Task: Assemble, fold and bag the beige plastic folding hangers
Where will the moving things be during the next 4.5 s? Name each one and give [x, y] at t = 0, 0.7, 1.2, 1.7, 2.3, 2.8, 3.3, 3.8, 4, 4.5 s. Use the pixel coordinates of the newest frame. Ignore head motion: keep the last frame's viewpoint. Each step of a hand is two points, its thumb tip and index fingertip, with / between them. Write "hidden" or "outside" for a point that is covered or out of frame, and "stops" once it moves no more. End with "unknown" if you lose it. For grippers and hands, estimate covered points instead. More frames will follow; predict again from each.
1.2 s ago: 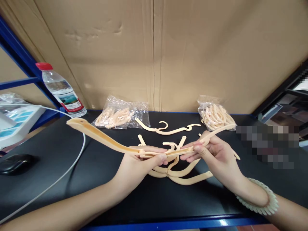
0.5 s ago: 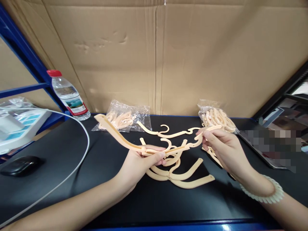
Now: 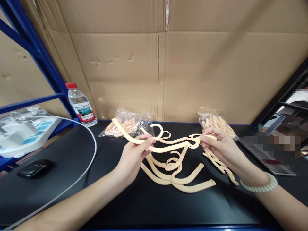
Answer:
beige folding hanger: [151, 148] [159, 138] [160, 138] [161, 137] [165, 136] stops
beige folding hanger: [165, 166] [165, 166] [165, 166] [165, 166] [165, 166] [168, 164] [170, 160] stops
beige folding hanger: [171, 182] [171, 182] [171, 182] [171, 182] [171, 182] [171, 182] [173, 170] stops
beige folding hanger: [171, 178] [171, 178] [171, 178] [171, 178] [171, 178] [171, 178] [173, 166] stops
left hand: [153, 137]/[152, 137] [151, 123]/[145, 118] [150, 124]/[148, 121] [158, 140]/[156, 138] [162, 138]/[162, 135] [173, 194]/[172, 167] [172, 170]/[173, 156] [158, 154]/[162, 155] [159, 155]/[162, 157] [160, 152]/[159, 159]
right hand: [201, 137]/[205, 137] [195, 128]/[196, 128] [195, 130]/[196, 133] [186, 139]/[183, 137] [193, 131]/[188, 131] [207, 154]/[204, 149] [195, 169]/[192, 163] [205, 142]/[204, 145] stops

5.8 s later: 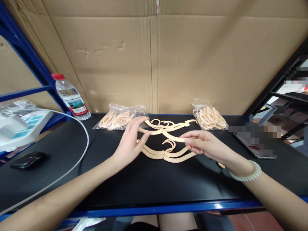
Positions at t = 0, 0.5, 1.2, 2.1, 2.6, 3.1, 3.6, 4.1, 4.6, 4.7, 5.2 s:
beige folding hanger: [163, 131] [157, 135] [154, 144] [150, 144] [149, 143] [148, 142] [144, 139] stops
small beige hanger end piece: hidden hidden hidden hidden [203, 134] [200, 125] [202, 126] [193, 129] [196, 129] [195, 130] [193, 134]
left hand: [148, 132]/[150, 120] [174, 157]/[173, 150] [169, 153]/[170, 150] [167, 152]/[168, 151] [167, 151]/[166, 149] [164, 148]/[165, 146] [162, 144]/[161, 142] stops
right hand: [184, 141]/[179, 141] [183, 146]/[177, 143] [192, 142]/[182, 142] [201, 141]/[203, 142] [202, 135]/[204, 138] [198, 128]/[200, 128] [196, 133]/[203, 128] [193, 132]/[190, 127] [193, 132]/[193, 127] [192, 133]/[192, 129] [191, 136]/[195, 135]

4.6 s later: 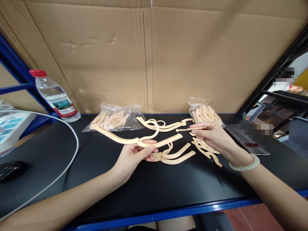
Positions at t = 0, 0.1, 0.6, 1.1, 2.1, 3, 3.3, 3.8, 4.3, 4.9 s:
beige folding hanger: [139, 141] [139, 141] [139, 142] [139, 143] [135, 144] [138, 149] [138, 149] [137, 148] [137, 146] [137, 139]
small beige hanger end piece: [193, 129] [192, 130] [190, 135] [195, 127] [190, 132] [185, 136] [186, 135] [189, 133] [190, 133] [191, 134]
left hand: [156, 146]/[156, 143] [156, 146]/[156, 143] [157, 147]/[157, 144] [157, 149]/[158, 145] [155, 149]/[156, 146] [158, 151]/[158, 151] [157, 151]/[157, 150] [156, 150]/[156, 148] [156, 152]/[156, 147] [154, 146]/[154, 145]
right hand: [191, 132]/[191, 127] [190, 133]/[190, 129] [189, 137]/[192, 136] [196, 129]/[195, 128] [185, 139]/[185, 138] [182, 142]/[186, 144] [180, 142]/[185, 143] stops

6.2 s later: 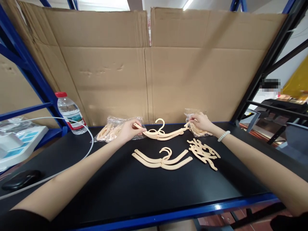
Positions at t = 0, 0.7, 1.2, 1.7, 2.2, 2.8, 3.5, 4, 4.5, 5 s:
beige folding hanger: [161, 166] [161, 166] [161, 166] [161, 163] [162, 163] [160, 163] [155, 163] [151, 165] stops
small beige hanger end piece: [187, 125] [185, 130] stops
small beige hanger end piece: hidden hidden hidden hidden [206, 160] [208, 160] [217, 146] [202, 154] [196, 157] [195, 157]
left hand: [148, 130]/[141, 129] [146, 132]/[145, 131] [171, 189]/[175, 179] [184, 182]/[185, 174] [168, 162]/[173, 162] [164, 162]/[168, 161] [163, 163]/[165, 163] [157, 163]/[158, 169] [159, 163]/[161, 171] [158, 165]/[159, 173]
right hand: [189, 121]/[189, 124] [187, 124]/[185, 127] [187, 161]/[180, 161] [175, 158]/[176, 162] [178, 166]/[171, 166] [210, 163]/[214, 165] [215, 155]/[219, 164] [197, 160]/[195, 163] [194, 165]/[192, 171] [192, 166]/[192, 170]

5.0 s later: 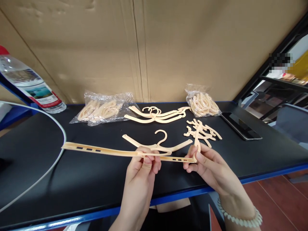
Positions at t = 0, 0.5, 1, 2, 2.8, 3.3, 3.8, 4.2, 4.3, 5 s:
beige folding hanger: [143, 155] [143, 155] [144, 152] [158, 149] [151, 123] [151, 122] [150, 126] stops
small beige hanger end piece: [197, 141] [201, 141] [209, 145] [219, 135] [187, 111] [188, 114] [186, 117] stops
left hand: [153, 152]/[154, 161] [153, 152]/[154, 161] [153, 150]/[154, 158] [141, 147]/[140, 145] [134, 119]/[126, 116] [134, 120]/[125, 117] [135, 124]/[128, 121] [129, 126]/[126, 125] [133, 133]/[132, 132] [156, 160]/[167, 155]
right hand: [195, 152]/[193, 156] [192, 153]/[191, 155] [193, 155]/[193, 157] [206, 143]/[207, 134] [189, 105]/[189, 107] [193, 106]/[196, 107] [203, 103]/[207, 104] [205, 105]/[209, 106] [203, 110]/[206, 111] [200, 125]/[200, 126]

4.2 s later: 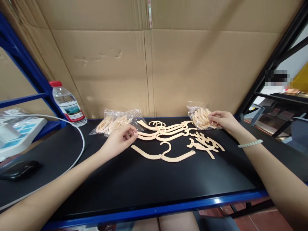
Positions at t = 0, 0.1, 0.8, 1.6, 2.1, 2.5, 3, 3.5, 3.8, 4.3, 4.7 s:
beige folding hanger: [162, 157] [162, 157] [162, 157] [162, 157] [162, 156] [163, 161] [161, 154] [153, 138] [152, 136] [151, 134] [156, 124]
small beige hanger end piece: hidden hidden hidden [194, 142] [195, 134] [195, 137] [202, 132] [192, 123] [191, 127] [182, 142] [191, 135]
left hand: [139, 136]/[136, 135] [142, 142]/[141, 142] [161, 167]/[172, 163] [162, 168]/[173, 161] [160, 160]/[161, 151] [162, 163]/[162, 158] [159, 155]/[159, 154] [151, 140]/[153, 138] [147, 138]/[151, 135] [147, 137]/[150, 135] [156, 150]/[159, 151]
right hand: [204, 118]/[209, 119] [203, 122]/[207, 123] [202, 136]/[203, 138] [193, 144]/[196, 144] [193, 133]/[197, 133] [191, 135]/[191, 137] [193, 132]/[194, 127] [190, 124]/[193, 131] [186, 132]/[188, 133] [176, 152]/[179, 154] [181, 140]/[184, 141]

